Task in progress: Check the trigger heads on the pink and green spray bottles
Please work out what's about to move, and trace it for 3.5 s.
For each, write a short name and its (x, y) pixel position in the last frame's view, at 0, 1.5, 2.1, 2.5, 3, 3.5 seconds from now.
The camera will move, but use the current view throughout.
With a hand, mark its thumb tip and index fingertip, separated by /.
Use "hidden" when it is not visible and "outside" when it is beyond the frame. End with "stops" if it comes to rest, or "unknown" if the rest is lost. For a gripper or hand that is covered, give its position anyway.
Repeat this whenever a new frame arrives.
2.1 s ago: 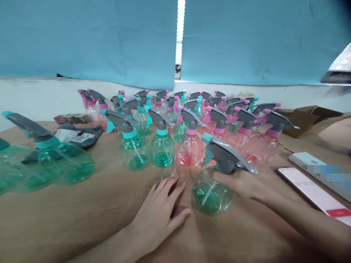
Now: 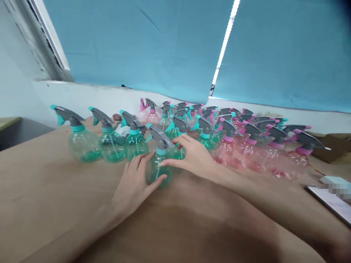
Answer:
green spray bottle with grey trigger head: (160, 161) (160, 140) stops
green spray bottle with grey trigger head: (177, 141) (190, 160) (218, 177) (235, 186) (238, 183) (242, 180)
left hand: (165, 173)/(157, 154) (187, 174)/(179, 151) (233, 196)/(221, 164) (253, 209)/(238, 170) (229, 200)/(224, 168) (220, 191)/(218, 173)
right hand: (163, 160)/(170, 145) (195, 137)/(195, 135) (238, 166)/(235, 154) (243, 165)/(247, 151) unknown

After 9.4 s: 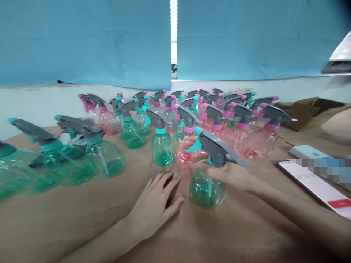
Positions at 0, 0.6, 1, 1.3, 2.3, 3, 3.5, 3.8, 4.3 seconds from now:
right hand: (201, 167)/(192, 162) (202, 168)/(197, 170) (202, 167)/(190, 160) (199, 167)/(188, 158) (200, 167)/(201, 165) (200, 165)/(195, 161) (201, 165)/(192, 157) (201, 166)/(194, 161) (201, 165)/(187, 150)

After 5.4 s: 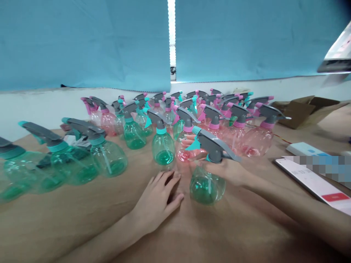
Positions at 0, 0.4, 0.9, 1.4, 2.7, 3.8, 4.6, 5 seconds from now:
right hand: (201, 165)/(197, 160) (200, 165)/(196, 161) (199, 164)/(196, 161) (199, 164)/(198, 164) (204, 166)/(199, 163) (202, 165)/(200, 160) (202, 165)/(205, 162) (203, 165)/(207, 161)

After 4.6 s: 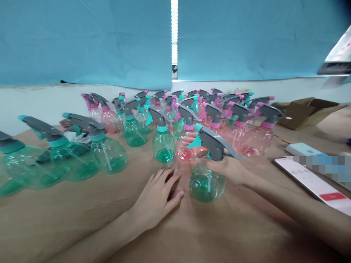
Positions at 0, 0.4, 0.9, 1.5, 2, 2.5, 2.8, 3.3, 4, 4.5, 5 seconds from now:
right hand: (203, 163)/(206, 160) (204, 162)/(208, 159) (202, 163)/(201, 158) (204, 162)/(203, 164) (203, 162)/(199, 163) (200, 160)/(194, 154) (198, 158)/(195, 158) (194, 156)/(189, 155) (198, 158)/(199, 164) (198, 159)/(199, 164) (203, 161)/(199, 157)

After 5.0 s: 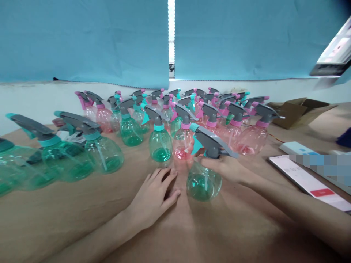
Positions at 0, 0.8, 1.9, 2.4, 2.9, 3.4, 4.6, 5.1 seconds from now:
green spray bottle with grey trigger head: (206, 172) (204, 173) (127, 159) (131, 145) stops
green spray bottle with grey trigger head: (160, 140) (160, 140) (160, 140) (160, 141) (161, 143) (168, 161) (202, 182) (199, 175)
left hand: (178, 191)/(179, 174) (177, 192)/(179, 175) (131, 164)/(121, 151) (136, 152)/(122, 142) (134, 157)/(120, 140) (161, 189)/(152, 156) (206, 222)/(195, 171) (187, 206)/(182, 170)
right hand: (199, 160)/(195, 156) (192, 156)/(192, 159) (125, 143)/(139, 121) (145, 123)/(159, 113) (150, 120)/(160, 122) (157, 141)/(174, 146) (194, 164)/(185, 151) (191, 156)/(195, 161)

